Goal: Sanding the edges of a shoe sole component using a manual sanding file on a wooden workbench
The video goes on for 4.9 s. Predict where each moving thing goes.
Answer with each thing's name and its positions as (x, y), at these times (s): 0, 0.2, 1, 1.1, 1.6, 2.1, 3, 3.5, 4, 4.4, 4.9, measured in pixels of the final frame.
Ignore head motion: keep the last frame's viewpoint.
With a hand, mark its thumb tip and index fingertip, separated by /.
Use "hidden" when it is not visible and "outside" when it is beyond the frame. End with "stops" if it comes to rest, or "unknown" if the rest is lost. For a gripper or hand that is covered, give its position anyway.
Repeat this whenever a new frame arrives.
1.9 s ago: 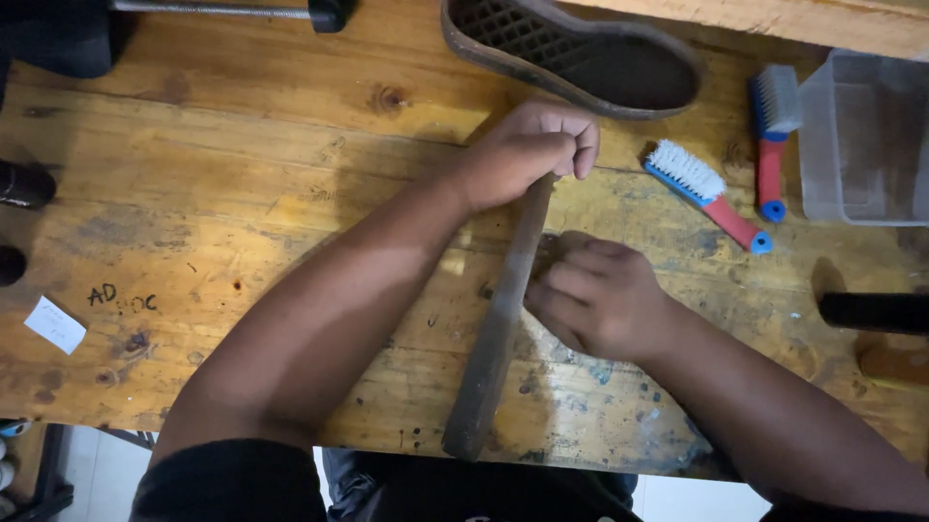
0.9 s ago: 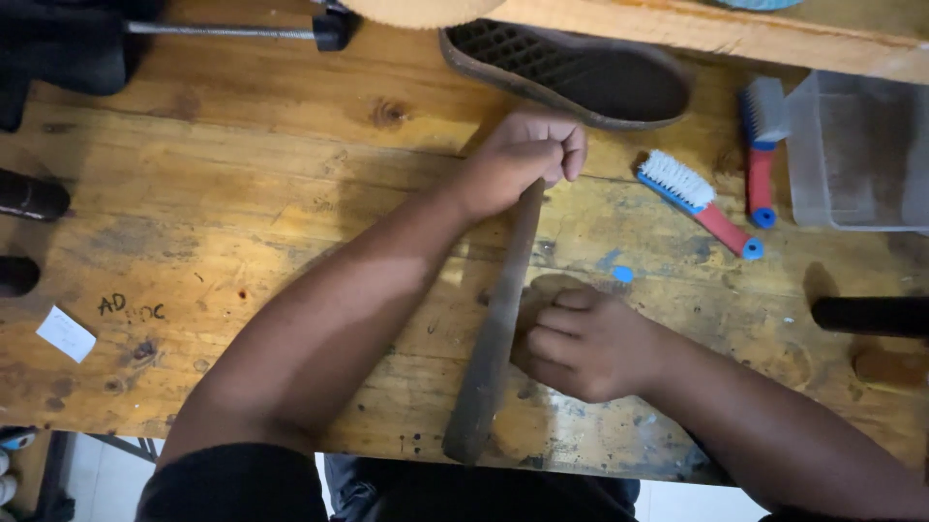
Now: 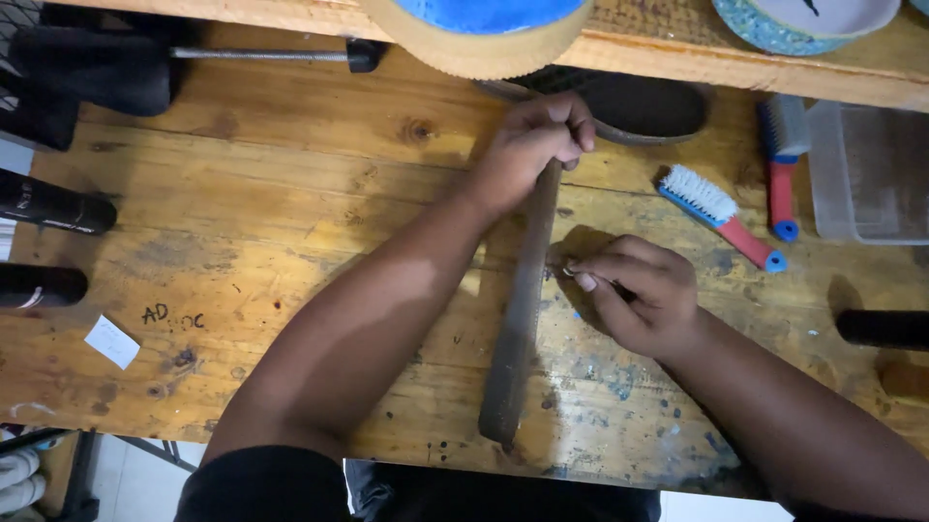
small folded sandpaper piece: (570, 270) (584, 254) (585, 250) (585, 252) (577, 255) (575, 254) (564, 285) (559, 272) (562, 266) (593, 244) (603, 241)
left hand: (573, 151)/(585, 149) (572, 153)/(587, 151) (580, 152)/(601, 150) (579, 152)/(600, 152) (583, 153)/(603, 152) (589, 150)/(603, 152) (585, 167)/(597, 168) stops
right hand: (588, 273)/(576, 265) (595, 251)/(584, 246) (599, 245)/(585, 242) (605, 239)/(584, 237) (594, 247)/(581, 245) (589, 250)/(574, 245) (557, 284)/(551, 276) (562, 271)/(548, 271) (575, 264)/(562, 261) (601, 242)/(584, 232) (598, 244)/(593, 225)

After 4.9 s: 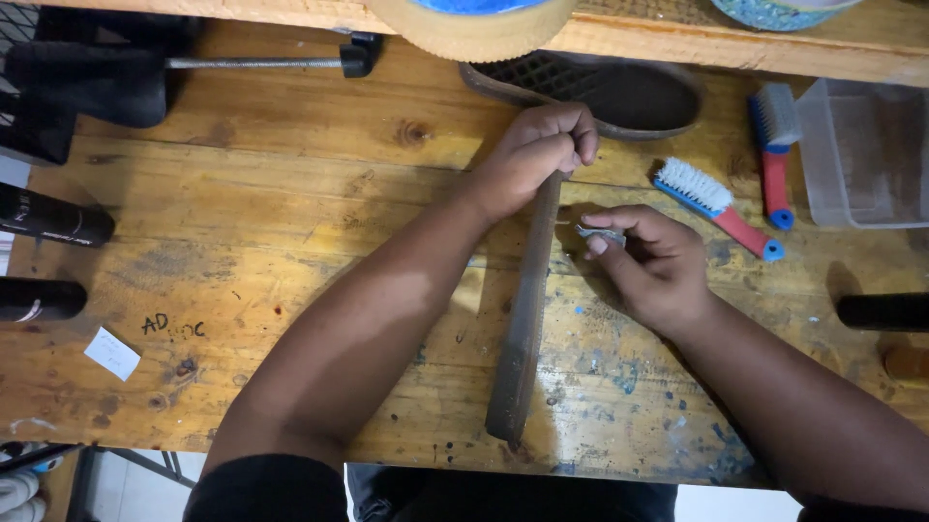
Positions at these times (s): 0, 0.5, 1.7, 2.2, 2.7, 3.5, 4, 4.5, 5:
small folded sandpaper piece: (601, 235) (598, 239) (553, 308) (549, 311) hidden hidden hidden hidden hidden
right hand: (596, 239)/(590, 220) (589, 245)/(592, 235) (546, 319)/(549, 296) (541, 325)/(551, 309) (550, 323)/(551, 316) (546, 314)/(562, 321) (546, 338)/(560, 336) (543, 316)/(555, 320) (548, 345)/(546, 338)

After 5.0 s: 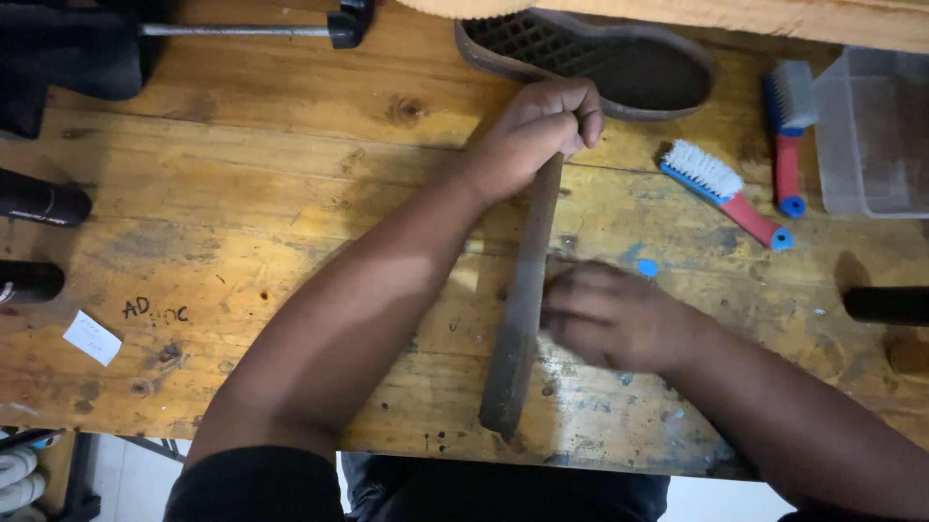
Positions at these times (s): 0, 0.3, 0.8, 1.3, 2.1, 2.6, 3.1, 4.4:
right hand: (545, 334)/(544, 326) (541, 335)/(547, 330) (540, 302)/(544, 299) (542, 332)/(535, 331) (543, 312)/(543, 305) (551, 329)/(540, 318) (543, 303)/(541, 302) (536, 295)/(540, 294)

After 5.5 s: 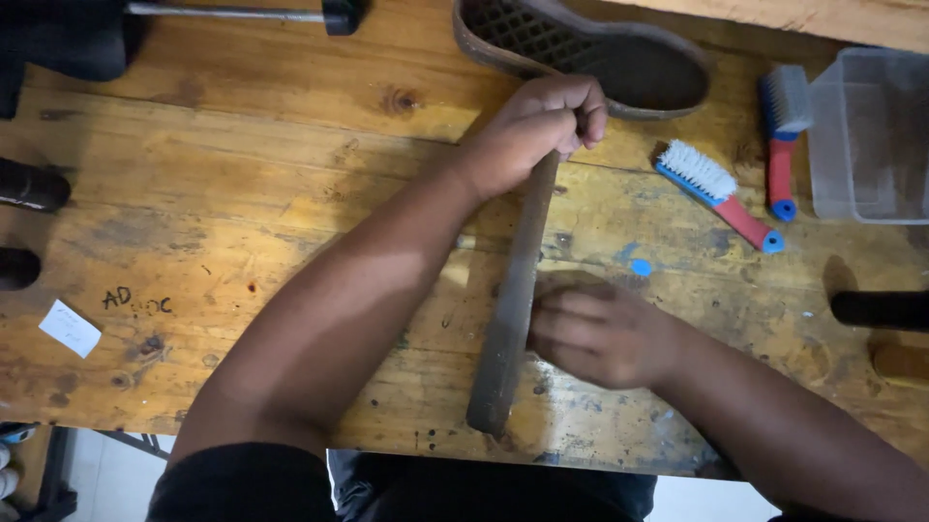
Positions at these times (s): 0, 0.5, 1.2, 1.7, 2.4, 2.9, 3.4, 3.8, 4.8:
right hand: (525, 350)/(535, 344) (538, 307)/(539, 300) (541, 299)/(549, 305) (530, 331)/(540, 333) (538, 323)/(537, 327) (542, 306)/(539, 303) (530, 334)/(537, 335) (540, 319)/(545, 320) (536, 293)/(546, 287)

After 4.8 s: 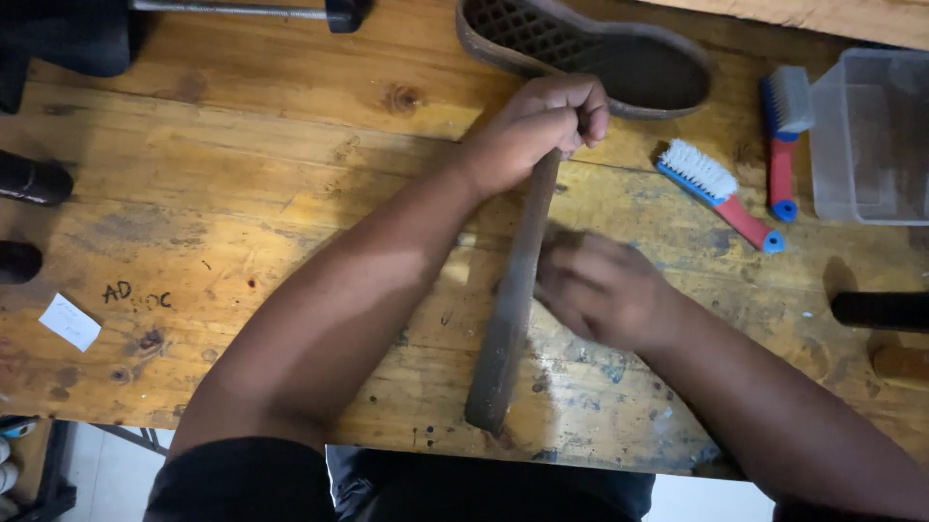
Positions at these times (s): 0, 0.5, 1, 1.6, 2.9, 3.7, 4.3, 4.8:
right hand: (534, 292)/(544, 286) (532, 327)/(536, 328) (539, 288)/(538, 286) (527, 332)/(533, 323) (529, 346)/(537, 344) (531, 300)/(544, 295) (536, 325)/(541, 329) (532, 321)/(534, 319)

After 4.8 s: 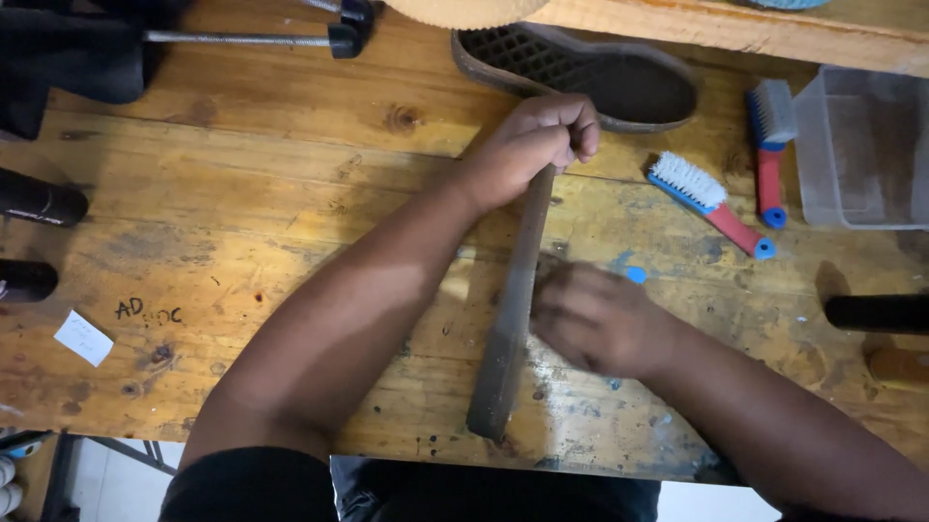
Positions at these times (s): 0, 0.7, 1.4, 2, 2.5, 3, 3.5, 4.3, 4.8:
right hand: (531, 331)/(533, 328) (530, 340)/(534, 342) (538, 345)/(535, 339) (538, 334)/(535, 337) (532, 304)/(538, 304) (534, 347)/(536, 346) (529, 307)/(542, 303) (534, 346)/(532, 346) (530, 299)/(538, 289)

